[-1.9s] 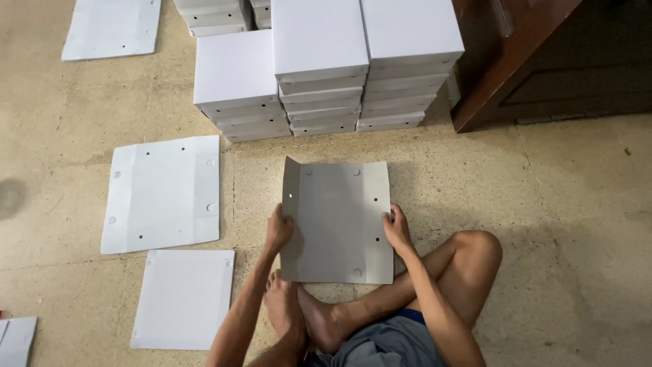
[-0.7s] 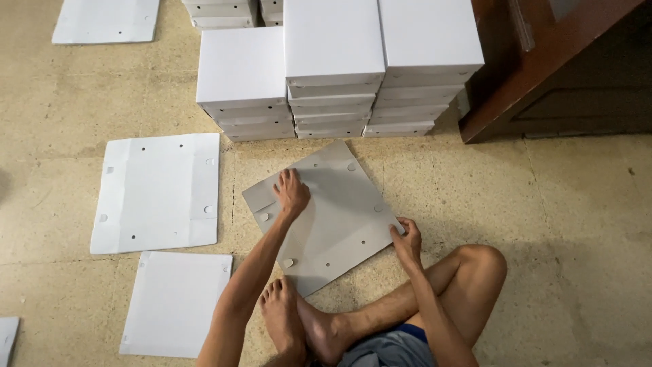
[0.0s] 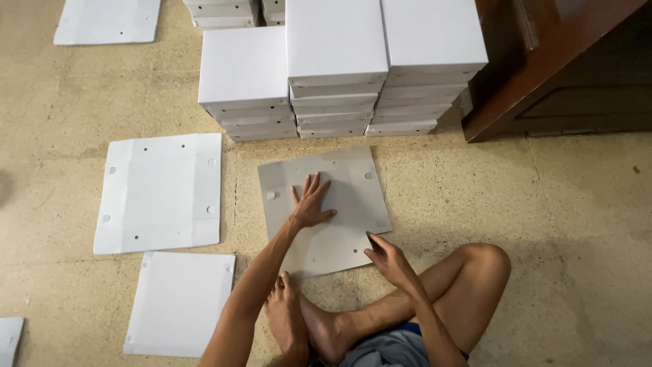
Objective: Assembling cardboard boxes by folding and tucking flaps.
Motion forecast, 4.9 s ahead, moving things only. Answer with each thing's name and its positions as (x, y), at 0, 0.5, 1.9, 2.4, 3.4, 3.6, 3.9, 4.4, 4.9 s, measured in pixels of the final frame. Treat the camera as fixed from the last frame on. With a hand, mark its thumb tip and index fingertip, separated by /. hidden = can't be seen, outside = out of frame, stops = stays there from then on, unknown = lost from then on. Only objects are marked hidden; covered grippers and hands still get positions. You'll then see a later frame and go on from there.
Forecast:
grey and white folding cardboard box: (325, 211) (322, 208) (317, 206) (316, 207) (315, 212) (318, 212) (315, 221) (313, 224) (307, 218)
left hand: (337, 213)/(330, 181) (335, 214)/(338, 193) (357, 231)/(353, 236) (353, 228)/(350, 238) (356, 242)/(357, 237) (355, 241)/(354, 239) (354, 183)/(359, 170) (360, 173)/(363, 175) (354, 176)/(355, 175)
right hand: (366, 250)/(366, 235) (350, 218)/(355, 220) (358, 235)/(358, 240) (357, 233)/(357, 240) (355, 237)/(362, 246) (360, 242)/(365, 252) (359, 249)/(364, 259) (360, 252)/(364, 260) (354, 245)/(357, 258)

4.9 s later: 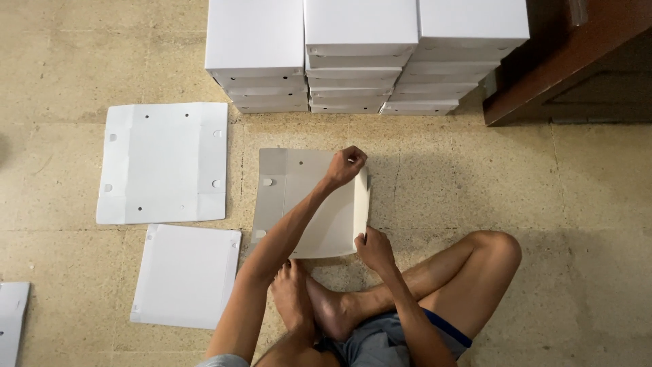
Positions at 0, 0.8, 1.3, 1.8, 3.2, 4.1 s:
grey and white folding cardboard box: (313, 202) (308, 206) (305, 203) (304, 203) (301, 186) (341, 202)
left hand: (364, 161)/(364, 160) (356, 178)/(352, 176) (350, 178)/(351, 180) (349, 179)/(350, 182) (360, 199)/(362, 198) (306, 173)/(290, 150)
right hand: (361, 232)/(364, 245) (359, 232)/(361, 236) (360, 177)/(358, 183) (356, 177)/(358, 188) (370, 186)/(367, 197) (382, 177)/(390, 168)

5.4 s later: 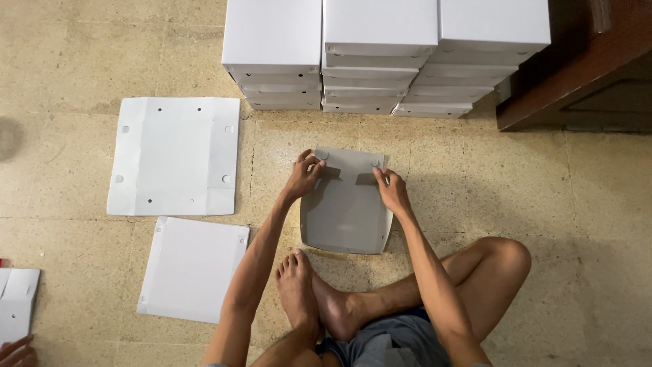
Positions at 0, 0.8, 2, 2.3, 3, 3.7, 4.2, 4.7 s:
grey and white folding cardboard box: (345, 203) (346, 202) (339, 213) (332, 207) (339, 187) (331, 193) stops
left hand: (326, 165)/(323, 172) (327, 164)/(323, 170) (331, 162)/(327, 161) (357, 162)/(355, 158) (367, 226)/(371, 218) (365, 227)/(367, 220) (358, 228)/(358, 228) (356, 227)/(357, 229)
right hand: (375, 168)/(377, 175) (386, 165)/(383, 180) (374, 185)/(382, 192) (374, 204)/(382, 213) (373, 221)/(372, 225) (371, 215)/(363, 227) (368, 228)/(367, 231) (366, 226)/(364, 228)

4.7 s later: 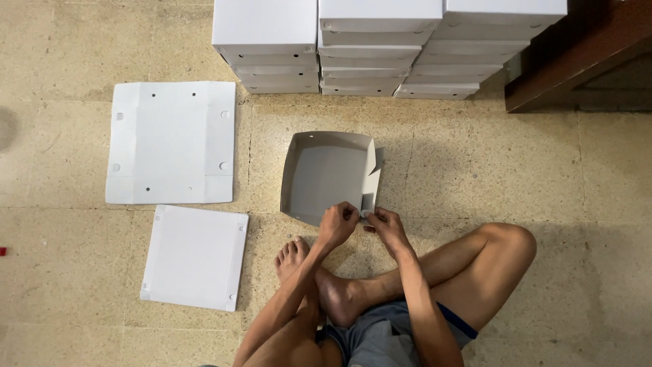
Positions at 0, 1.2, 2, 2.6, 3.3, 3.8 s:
left hand: (354, 214)/(355, 217) (357, 217)/(359, 216) (355, 213)/(359, 207) (351, 186)/(350, 183) (358, 159)/(357, 155) (353, 158)/(353, 156)
right hand: (364, 213)/(361, 215) (360, 216)/(362, 222) (366, 210)/(363, 214) (359, 213)/(365, 222) (360, 211)/(364, 220) (359, 156)/(365, 162)

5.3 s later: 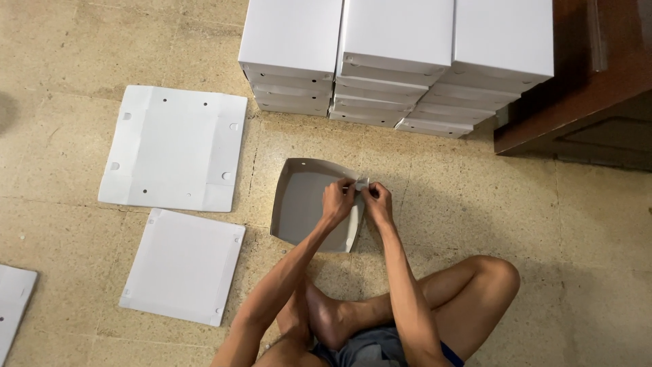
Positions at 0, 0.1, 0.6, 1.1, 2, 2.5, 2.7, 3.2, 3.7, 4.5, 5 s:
grey and white folding cardboard box: (316, 205) (316, 205) (316, 205) (316, 207) (323, 209) (330, 206) stops
left hand: (352, 188)/(353, 185) (351, 187)/(354, 184) (351, 187)/(354, 183) (358, 192)/(359, 185) (295, 185)/(295, 158) (303, 172)/(307, 164) (305, 173)/(308, 162) (302, 173)/(306, 164) (300, 172)/(303, 162) (300, 173)/(296, 150) (307, 250)/(287, 210)
right hand: (360, 188)/(363, 193) (361, 187)/(364, 193) (362, 187)/(365, 195) (369, 190)/(366, 190) (355, 183)/(357, 166) (356, 174)/(358, 164) (353, 175)/(358, 164) (352, 173)/(358, 164) (353, 173)/(356, 162) (352, 172)/(356, 161) (349, 247)/(366, 213)

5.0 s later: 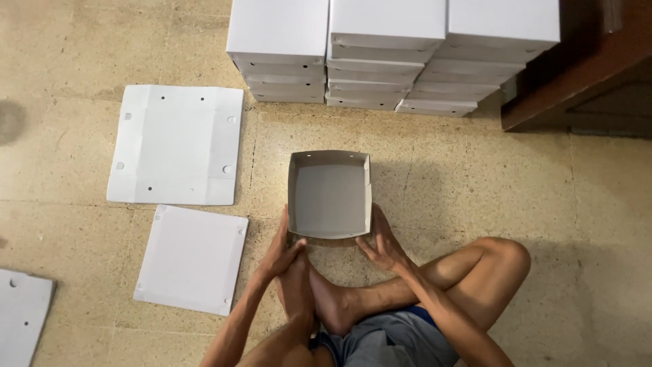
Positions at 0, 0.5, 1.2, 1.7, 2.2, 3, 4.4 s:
grey and white folding cardboard box: (329, 195) (335, 186) (331, 172) stops
left hand: (309, 241)/(288, 202) (310, 223)/(298, 196) (327, 217)/(291, 188) (326, 212)/(296, 180) (313, 213)/(300, 187) stops
right hand: (351, 236)/(367, 203) (358, 225)/(369, 203) (364, 209)/(389, 177) (358, 218)/(373, 195) (359, 211)/(367, 192) stops

